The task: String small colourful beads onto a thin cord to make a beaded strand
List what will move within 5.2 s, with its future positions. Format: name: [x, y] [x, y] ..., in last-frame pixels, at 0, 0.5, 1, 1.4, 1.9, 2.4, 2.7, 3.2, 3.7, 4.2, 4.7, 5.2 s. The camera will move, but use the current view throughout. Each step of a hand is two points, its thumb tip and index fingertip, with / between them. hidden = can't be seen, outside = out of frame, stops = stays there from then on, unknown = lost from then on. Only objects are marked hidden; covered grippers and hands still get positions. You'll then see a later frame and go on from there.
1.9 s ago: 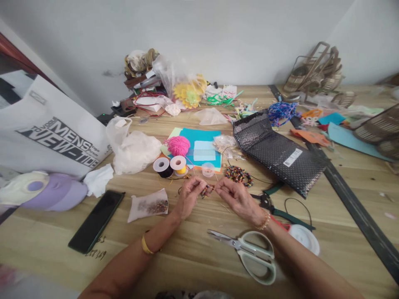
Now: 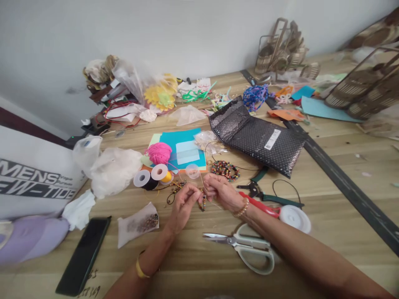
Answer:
left hand: [201, 192]/[199, 200] [200, 191]/[199, 198] [205, 193]/[204, 197] [207, 197]/[208, 201] [203, 198]/[202, 200] [203, 196]/[205, 200] [202, 197]/[202, 204] [203, 197]/[201, 203] [203, 194]/[202, 201] [203, 191]/[201, 200] [200, 190]/[199, 197] [207, 194]/[205, 199]

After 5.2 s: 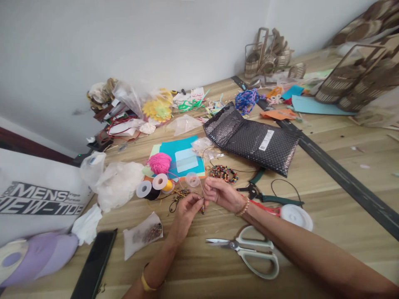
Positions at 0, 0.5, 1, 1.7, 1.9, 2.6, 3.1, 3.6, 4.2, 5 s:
left hand: [205, 200]/[205, 204] [203, 201]/[201, 204] [197, 197]/[197, 200] [198, 197]/[197, 202] [199, 198]/[198, 198] [197, 200]/[198, 198] [198, 198]/[198, 200] [198, 196]/[197, 201] [198, 197]/[198, 201] [201, 202]/[202, 203]
right hand: [206, 182]/[210, 191] [209, 181]/[210, 191] [206, 183]/[205, 179] [199, 199]/[193, 196] [199, 197]/[195, 195] [200, 198]/[196, 197] [200, 197]/[194, 197] [201, 196]/[197, 197] [199, 202]/[197, 205] [198, 198]/[199, 202]

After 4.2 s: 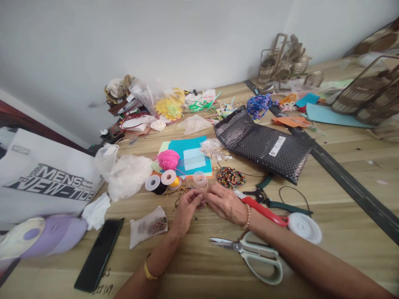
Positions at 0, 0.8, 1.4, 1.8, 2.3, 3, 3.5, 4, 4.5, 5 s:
thin cord strung with small colourful beads: [203, 202] [206, 202] [209, 201] [210, 202] [205, 198] [206, 201] [209, 202] [212, 207] [212, 204] [208, 201]
left hand: [206, 194]/[205, 199] [209, 200]/[209, 201] [209, 201]/[208, 203] [208, 199]/[206, 204] [202, 194]/[201, 199] [199, 192]/[197, 196] [202, 193]/[199, 198] [208, 197]/[206, 203] [206, 196]/[205, 201] [202, 195]/[201, 199]
right hand: [206, 200]/[204, 203] [206, 196]/[206, 200] [207, 194]/[207, 199] [205, 196]/[208, 201] [208, 198]/[214, 204] [209, 192]/[213, 199] [214, 181]/[214, 190] [212, 184]/[218, 193] [213, 181]/[217, 191] [214, 181]/[213, 190]

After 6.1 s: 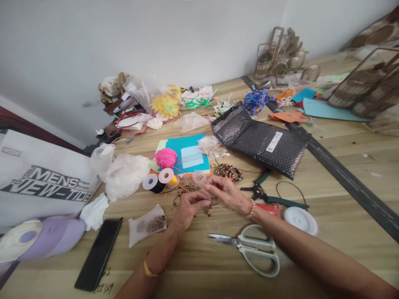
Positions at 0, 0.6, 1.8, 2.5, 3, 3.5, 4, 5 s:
thin cord strung with small colourful beads: [208, 208] [204, 201] [204, 203] [201, 201] [200, 200] [199, 199] [196, 196] [199, 198]
left hand: [212, 203]/[209, 203] [202, 192]/[200, 192] [202, 194]/[199, 196] [204, 194]/[200, 197] [204, 195]/[201, 198] [200, 192]/[197, 194] [195, 189]/[190, 191] [198, 190]/[194, 192]
right hand: [204, 186]/[210, 194] [204, 193]/[204, 195] [204, 198]/[204, 201] [204, 193]/[204, 196] [202, 194]/[204, 197] [207, 196]/[207, 197] [207, 194]/[209, 195] [202, 194]/[209, 201]

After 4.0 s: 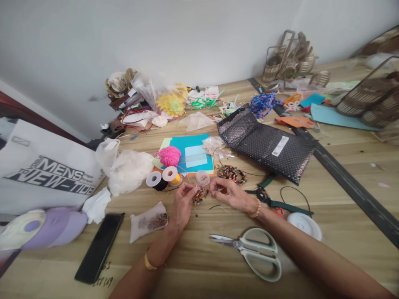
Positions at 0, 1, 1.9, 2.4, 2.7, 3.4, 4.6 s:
thin cord strung with small colourful beads: [199, 195] [203, 198] [200, 198] [199, 197] [200, 196] [206, 199] [207, 203]
left hand: [200, 189]/[194, 190] [202, 189]/[197, 192] [199, 186]/[197, 184] [204, 192]/[203, 198] [205, 193]/[207, 191] [209, 198]/[207, 200] [207, 196]/[206, 202]
right hand: [211, 195]/[213, 196] [207, 194]/[212, 201] [206, 194]/[210, 202] [210, 186]/[211, 193] [207, 191]/[208, 197] [210, 186]/[211, 190] [207, 194]/[209, 201]

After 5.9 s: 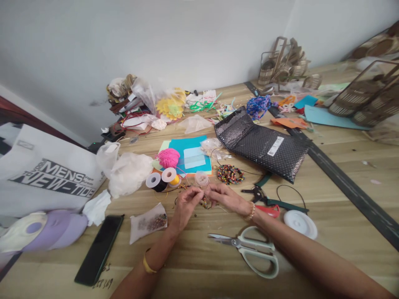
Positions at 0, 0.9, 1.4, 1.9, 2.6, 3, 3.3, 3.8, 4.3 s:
left hand: [204, 193]/[203, 198] [201, 194]/[199, 203] [204, 195]/[201, 198] [203, 195]/[198, 198] [203, 195]/[201, 198] [202, 192]/[200, 196] [199, 189]/[197, 192] [204, 193]/[202, 196] [202, 197]/[202, 197]
right hand: [205, 192]/[208, 201] [206, 201]/[216, 204] [203, 199]/[210, 205] [206, 199]/[215, 205] [210, 199]/[217, 204] [208, 199]/[217, 204] [204, 196]/[207, 201] [204, 195]/[203, 202] [204, 197]/[204, 204]

